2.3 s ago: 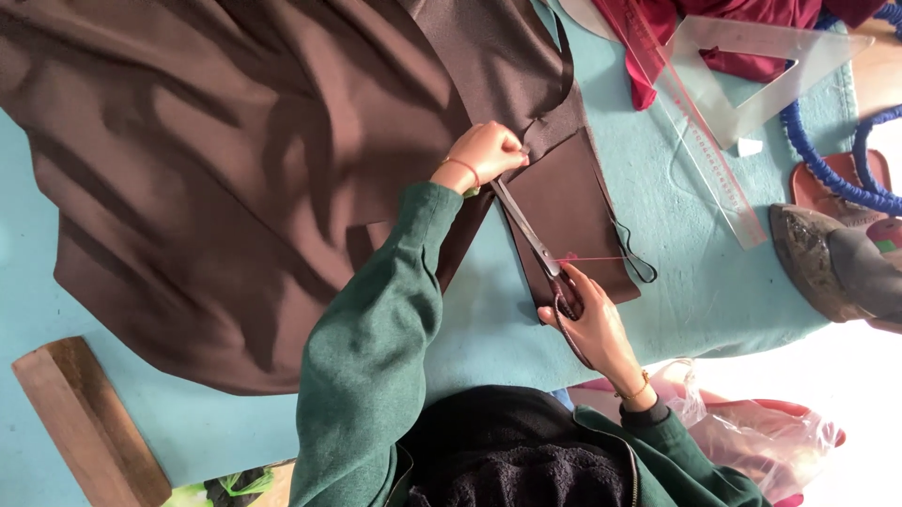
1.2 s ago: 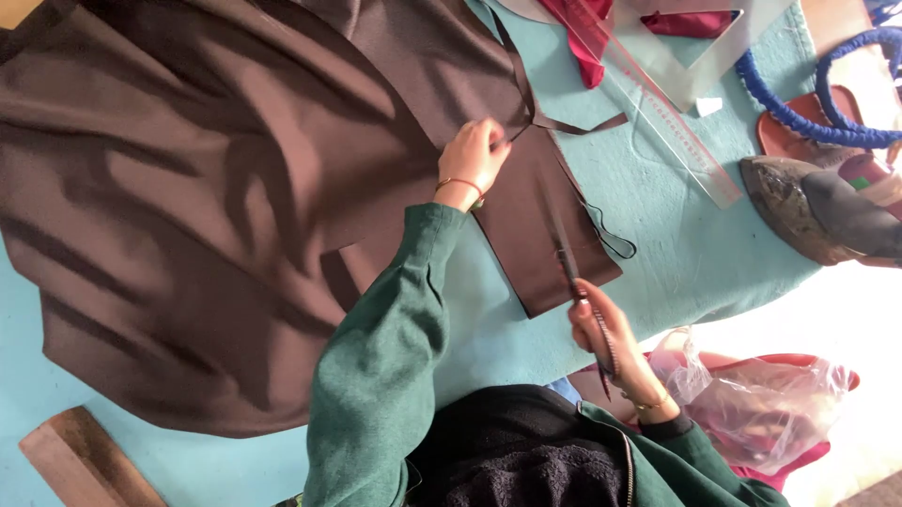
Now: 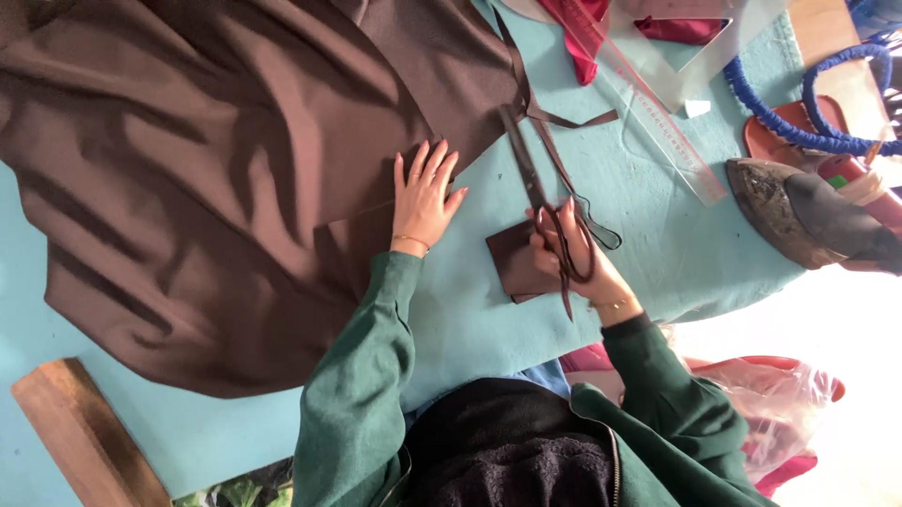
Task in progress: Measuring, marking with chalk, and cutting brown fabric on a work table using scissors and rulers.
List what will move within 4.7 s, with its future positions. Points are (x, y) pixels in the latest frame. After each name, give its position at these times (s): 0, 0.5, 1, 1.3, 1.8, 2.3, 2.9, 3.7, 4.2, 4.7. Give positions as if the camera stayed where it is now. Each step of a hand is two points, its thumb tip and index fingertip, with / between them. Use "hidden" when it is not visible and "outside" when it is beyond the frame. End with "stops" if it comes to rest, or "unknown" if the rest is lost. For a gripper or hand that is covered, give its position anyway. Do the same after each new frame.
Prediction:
large tailor's scissors: (541, 207) (542, 214) (547, 220) (574, 199) (672, 166) (657, 202) stops
thin brown fabric strip: (538, 115) (538, 115) (538, 115) (538, 115) (538, 115) (588, 98) (582, 165) (425, 369) (320, 456) hidden
left hand: (465, 189)/(455, 155) (455, 174)/(453, 165) (454, 169)/(451, 168) (453, 169)/(449, 169) (456, 170)/(450, 167) (469, 258)/(466, 243) (471, 310)/(468, 299) (474, 350)/(411, 292) (295, 471)/(294, 464) outside
right hand: (576, 201)/(535, 216) (571, 223)/(525, 236) (572, 228)/(527, 235) (566, 220)/(580, 198) (642, 212)/(661, 171) (588, 106)/(585, 89) (598, 183)/(594, 152) (452, 341)/(436, 339) (351, 440)/(317, 425) (380, 405)/(358, 385)

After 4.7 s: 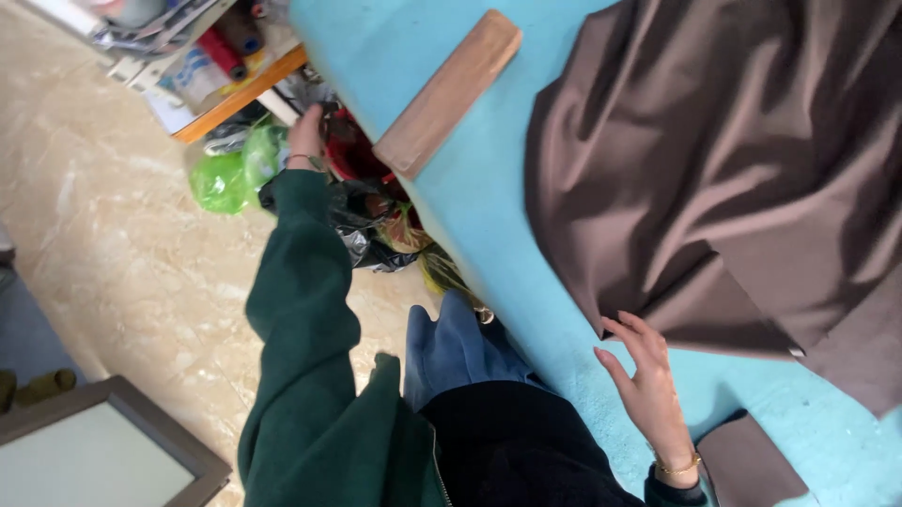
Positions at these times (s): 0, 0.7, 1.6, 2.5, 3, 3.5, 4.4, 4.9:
large brown fabric: (726, 176) (726, 176) (726, 176) (746, 178) (757, 250) (679, 348) outside outside
small brown fabric piece: (750, 465) (750, 465) (730, 460) outside stops
left hand: (318, 108)/(321, 115) (628, 334)/(639, 316) (705, 418)/(708, 395) (601, 309)/(624, 297) (606, 211)/(621, 210) (614, 339)/(612, 336) outside outside
right hand: (601, 355)/(602, 324) (758, 490)/outside (766, 476)/(772, 470) (696, 369)/(741, 328) (725, 468)/(713, 436) (837, 506)/(834, 484) outside unknown

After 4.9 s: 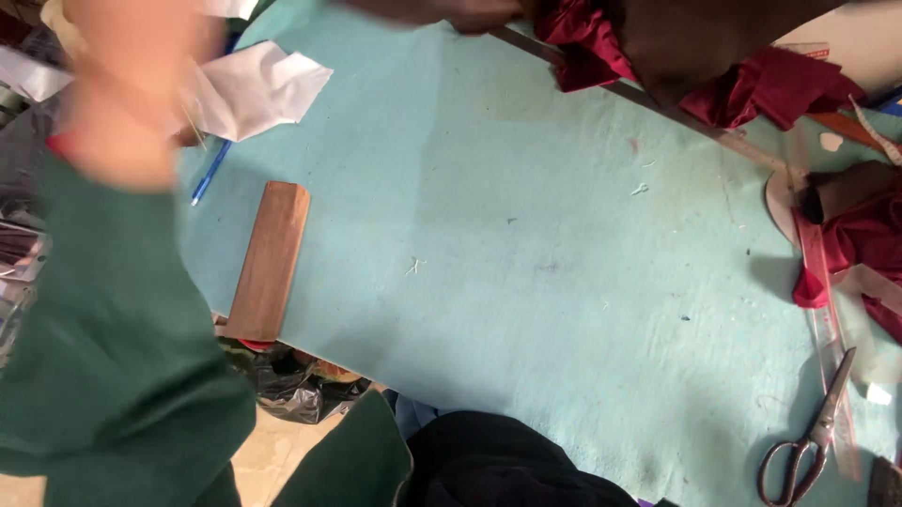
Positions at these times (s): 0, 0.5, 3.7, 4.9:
large brown fabric: (676, 31) (626, 193) (642, 210) (652, 236)
left hand: (263, 45)/(250, 60) (480, 341)/(475, 345) (437, 194)/(425, 192) (469, 194)/(454, 179)

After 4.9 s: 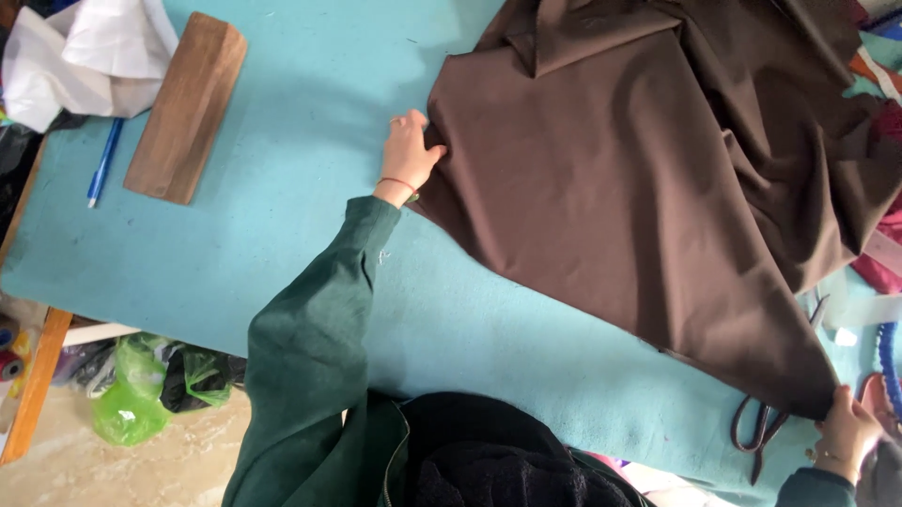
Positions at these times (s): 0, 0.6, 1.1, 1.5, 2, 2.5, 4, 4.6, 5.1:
large brown fabric: (648, 183) (649, 186) (584, 263) (581, 239) (571, 216) (573, 215) (569, 217) (574, 215) (576, 218)
left hand: (444, 148)/(426, 131) (385, 139)/(403, 149) (158, 294)/(165, 293) (225, 297)/(251, 293) (261, 305)/(261, 307) (246, 305)/(261, 297) (240, 308)/(260, 292) (266, 297)/(266, 292) (254, 310)/(265, 293)
right hand: (844, 386)/(825, 398) (871, 395)/(880, 376) unknown

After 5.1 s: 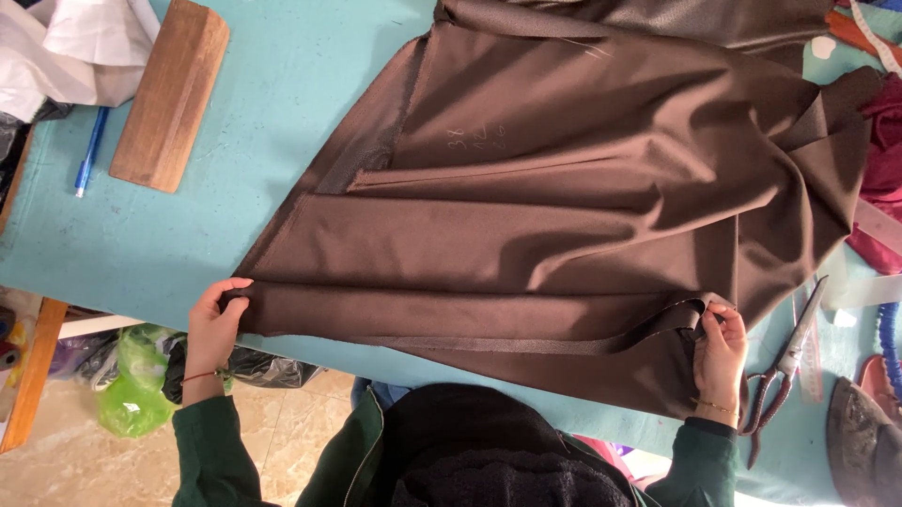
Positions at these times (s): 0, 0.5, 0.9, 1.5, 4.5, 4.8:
large brown fabric: (564, 204) (562, 202) (566, 199) (559, 205) hidden (551, 100)
left hand: (241, 301)/(252, 285) (238, 302)/(252, 286) (255, 290)/(253, 287) (228, 298)/(220, 289) unknown
right hand: (708, 313)/(713, 308) (707, 314)/(713, 310) (708, 314)/(713, 308) (745, 339)/(750, 326) unknown

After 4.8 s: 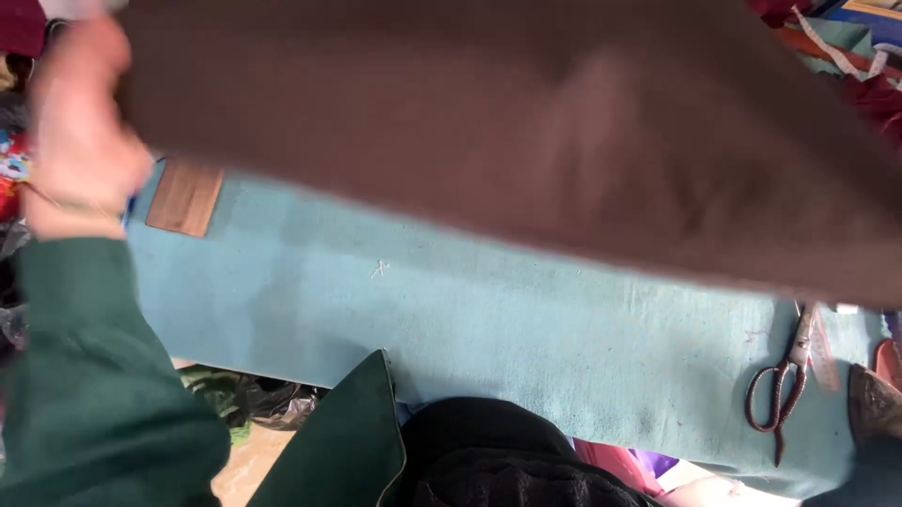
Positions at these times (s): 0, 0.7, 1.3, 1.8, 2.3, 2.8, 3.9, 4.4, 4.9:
large brown fabric: (536, 127) (504, 205) (511, 208) (510, 208) (509, 198) (503, 201) (471, 210) stops
left hand: (144, 97)/(144, 58) (269, 283)/(238, 303) (247, 304)/(226, 333) (243, 308)/(213, 336) (237, 326)/(227, 331) (256, 293)/(245, 297) (319, 313)/(304, 316) (510, 339)/(506, 298) (639, 353)/(647, 310)
right hand: (855, 328)/(867, 290) (735, 367)/(742, 367) (727, 364)/(739, 363) (724, 370)/(740, 372) (670, 346)/(698, 336) (553, 327)/(557, 305) (644, 389)/(658, 379) (704, 403)/(727, 392) (793, 324)/(814, 310)

